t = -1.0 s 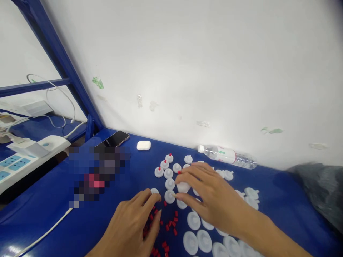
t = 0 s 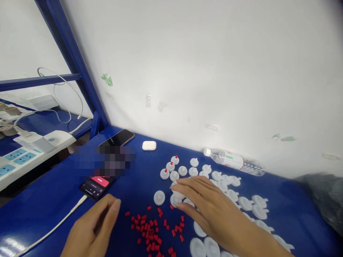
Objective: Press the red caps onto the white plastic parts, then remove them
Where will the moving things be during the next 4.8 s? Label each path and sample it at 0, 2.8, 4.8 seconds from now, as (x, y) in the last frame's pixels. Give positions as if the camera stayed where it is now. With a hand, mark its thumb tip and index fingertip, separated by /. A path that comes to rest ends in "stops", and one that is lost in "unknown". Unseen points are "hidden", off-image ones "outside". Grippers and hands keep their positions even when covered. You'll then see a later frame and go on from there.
white plastic part: (176, 187) (163, 191) (163, 191)
white plastic part: (170, 166) (170, 166) (181, 182)
small red cap: (171, 163) (171, 163) (120, 201)
right hand: (181, 204)/(171, 190) (171, 186)/(166, 176) (187, 195)/(178, 185)

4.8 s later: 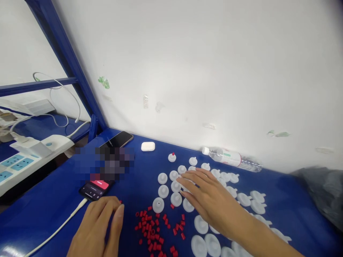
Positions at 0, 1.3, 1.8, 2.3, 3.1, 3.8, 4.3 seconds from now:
white plastic part: (172, 157) (165, 196) (173, 207) (182, 159) stops
small red cap: (173, 154) (160, 189) (145, 204) (133, 215) hidden hidden hidden
right hand: (187, 193)/(178, 184) (168, 202)/(158, 201) (178, 213)/(167, 215) (187, 167)/(178, 160) (309, 191)/(309, 208) (286, 188)/(280, 197) (282, 187)/(273, 193)

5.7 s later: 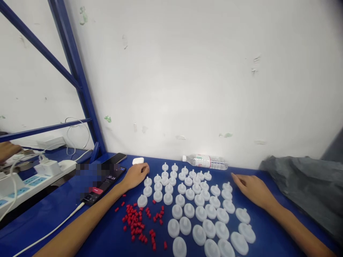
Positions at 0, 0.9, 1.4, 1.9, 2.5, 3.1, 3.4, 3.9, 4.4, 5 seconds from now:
white plastic part: (148, 181) (148, 181) (148, 181) (149, 180) (178, 195) (199, 196) (198, 199) (198, 200) (198, 200) (197, 205)
small red cap: hidden hidden hidden hidden hidden hidden hidden hidden (143, 172) (178, 200)
left hand: (151, 172)/(150, 166) (150, 165)/(152, 157) (150, 165)/(154, 160) (154, 173)/(153, 168) (172, 195)/(174, 191) (143, 180)/(132, 187) (134, 192)/(118, 202) (134, 193)/(132, 187) (147, 172)/(143, 174) (175, 201)/(176, 201)
right hand: (232, 175)/(235, 187) (233, 175)/(235, 182) (236, 169)/(234, 157) (235, 169)/(234, 158) (192, 211)/(186, 190) (200, 201)/(194, 188) (198, 203)/(192, 190) (197, 204)/(192, 192) (198, 204)/(191, 191) (198, 207)/(190, 192)

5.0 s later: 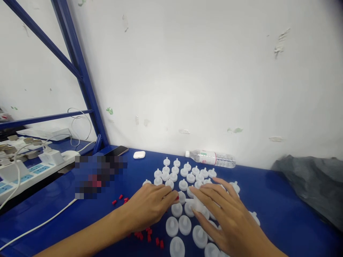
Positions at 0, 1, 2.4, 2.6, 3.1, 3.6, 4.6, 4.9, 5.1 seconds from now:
white plastic part: (198, 205) (190, 209) (175, 201) (160, 170) (147, 165) (144, 166) (139, 167) stops
white plastic part: (167, 162) (167, 162) (167, 162) (167, 162) (167, 162) (167, 162) (164, 158) (150, 173) (141, 184)
small red cap: (177, 198) (181, 210) (177, 215) (162, 178) hidden hidden (139, 162) stops
small red cap: hidden hidden hidden hidden hidden hidden (116, 187) (136, 174) (138, 177)
left hand: (173, 198)/(175, 198) (184, 213)/(177, 210) (176, 221)/(182, 210) (165, 181)/(167, 169) (153, 164)/(151, 161) (150, 164)/(148, 158) (118, 187)/(116, 192) (134, 175)/(137, 174) (137, 176)/(141, 177)
right hand: (199, 207)/(191, 190) (199, 207)/(187, 198) (201, 217)/(187, 208) (207, 211)/(191, 203) (207, 204)/(194, 197) (202, 204)/(189, 192) (157, 162)/(158, 158) (158, 183)/(145, 188) (157, 195)/(141, 202)

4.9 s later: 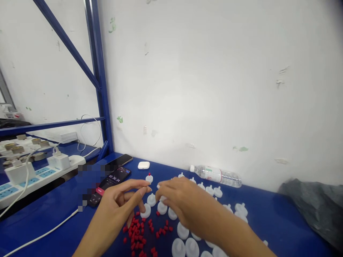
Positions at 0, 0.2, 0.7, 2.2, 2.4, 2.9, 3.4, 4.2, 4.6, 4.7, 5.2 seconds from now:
white plastic part: (160, 187) (152, 198) (160, 192) (133, 196) stops
white plastic part: (162, 208) (162, 208) (162, 208) (162, 208) (168, 193) (162, 199) (157, 202) (151, 199) (150, 202) (142, 199) (125, 207)
small red cap: (148, 187) (152, 191) (150, 191) (132, 190) stops
small red cap: hidden hidden hidden hidden hidden (139, 199) (151, 202) hidden hidden hidden hidden
left hand: (150, 188)/(149, 187) (154, 190)/(154, 191) (152, 192)/(154, 190) (122, 204)/(123, 207) (121, 204)/(121, 210) (136, 197)/(139, 201) (150, 202)/(152, 203) (143, 193)/(136, 220) (142, 196)/(135, 221) (134, 197)/(129, 214) (123, 197)/(125, 197)
right hand: (170, 198)/(158, 203) (170, 211)/(155, 218) (169, 198)/(160, 202) (165, 203)/(165, 205) (170, 196)/(167, 198) (155, 208)/(157, 199) (150, 215)/(152, 199) (147, 205)/(148, 203) (145, 208)/(147, 197) (152, 200)/(152, 191) (154, 210)/(148, 201)

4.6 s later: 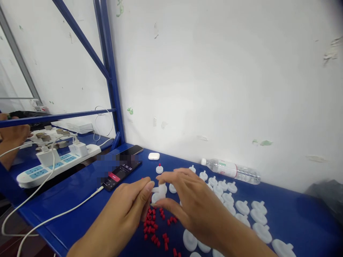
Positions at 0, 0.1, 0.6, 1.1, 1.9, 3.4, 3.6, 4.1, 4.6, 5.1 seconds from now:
white plastic part: (163, 188) (163, 188) (163, 188) (174, 184) (167, 185) (152, 188) (153, 188) (153, 188) (153, 188) hidden
white plastic part: (161, 191) (153, 187) (137, 193) hidden hidden hidden hidden hidden hidden hidden
small red cap: hidden hidden hidden hidden (162, 181) (151, 181) (152, 183) (152, 183) (152, 183) hidden
small red cap: hidden hidden hidden hidden hidden hidden hidden hidden (147, 193) (160, 186)
left hand: (154, 184)/(146, 208) (145, 185)/(140, 200) (135, 184)/(136, 185) (148, 196)/(149, 200) (162, 180)/(162, 181) (149, 182)/(153, 182) (147, 182)/(150, 185) (138, 196)/(142, 199) (146, 190)/(145, 197) (155, 188)/(162, 192)
right hand: (157, 196)/(159, 186) (164, 189)/(163, 181) (165, 199)/(159, 190) (168, 189)/(165, 183) (167, 191)/(166, 195) (177, 189)/(173, 191) (176, 191)/(174, 192) (172, 194)/(170, 189) (178, 192)/(166, 188) (175, 196)/(162, 191)

